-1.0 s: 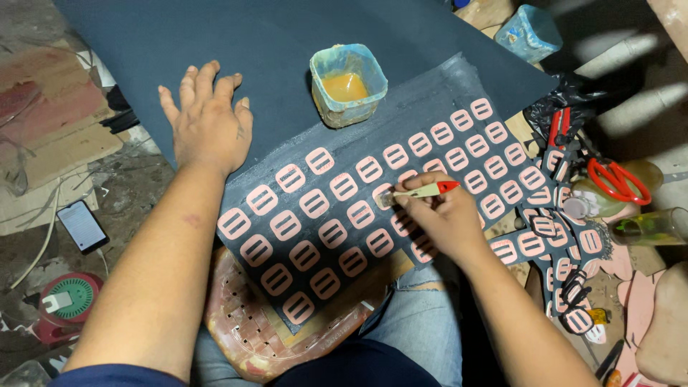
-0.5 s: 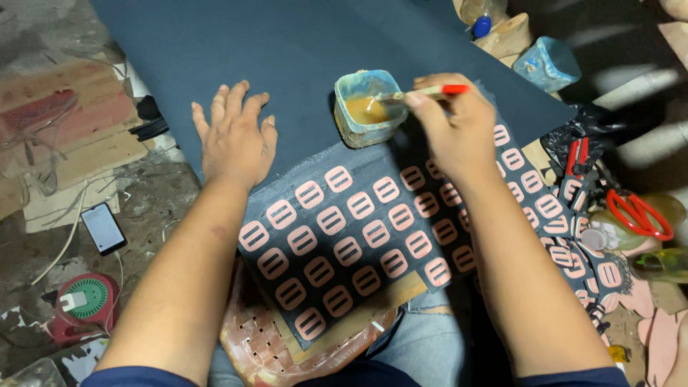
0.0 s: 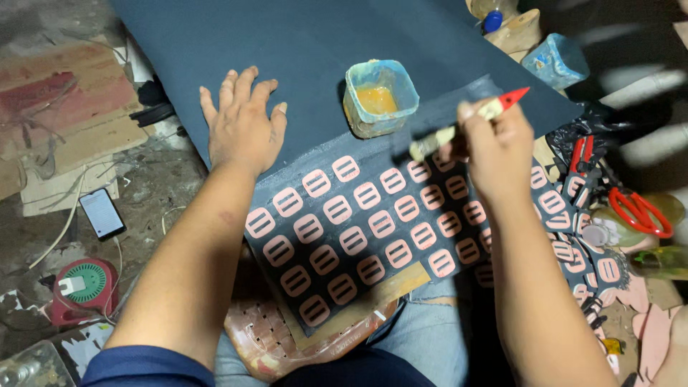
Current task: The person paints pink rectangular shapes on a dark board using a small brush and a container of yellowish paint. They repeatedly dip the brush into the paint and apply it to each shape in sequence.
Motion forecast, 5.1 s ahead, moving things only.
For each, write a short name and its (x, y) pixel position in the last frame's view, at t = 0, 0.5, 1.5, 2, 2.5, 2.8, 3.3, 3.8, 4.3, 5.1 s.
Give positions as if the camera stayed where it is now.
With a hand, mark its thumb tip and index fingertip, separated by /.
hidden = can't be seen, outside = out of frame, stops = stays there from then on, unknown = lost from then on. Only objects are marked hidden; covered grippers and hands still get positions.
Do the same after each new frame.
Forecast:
small brush with cream handle and red tip: (470, 123) (418, 202) (391, 215) (421, 222) (432, 222) (408, 230) (398, 196) (432, 226) (415, 245) (407, 240)
right hand: (464, 110)/(467, 117) (402, 204)/(413, 199) (381, 224)/(383, 212) (406, 228)/(411, 217) (414, 222)/(418, 218) (395, 236)/(402, 226) (387, 207)/(396, 200) (425, 223)/(432, 226) (402, 241)/(411, 245) (393, 232)/(403, 235)

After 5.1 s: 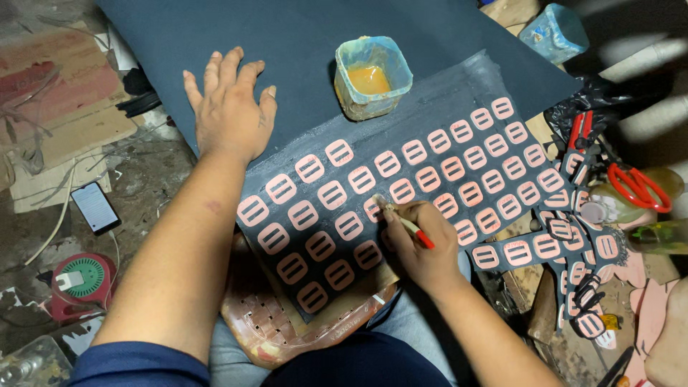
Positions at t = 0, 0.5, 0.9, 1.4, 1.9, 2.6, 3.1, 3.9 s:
small brush with cream handle and red tip: (405, 223) (382, 254) (440, 195) (401, 252) (430, 217) (418, 173) (386, 55) (377, 204)
left hand: (276, 86)/(263, 57) (274, 88)/(262, 58) (274, 88)/(262, 59) (275, 88)/(262, 58) (276, 87)/(262, 57) (275, 86)/(262, 57) (276, 81)/(252, 48) (269, 105)/(253, 63)
right hand: (390, 215)/(401, 217) (371, 261)/(375, 243) (425, 191)/(433, 190) (386, 246)/(401, 246) (412, 216)/(421, 212) (399, 176)/(407, 170) (378, 56)/(386, 44) (356, 208)/(368, 208)

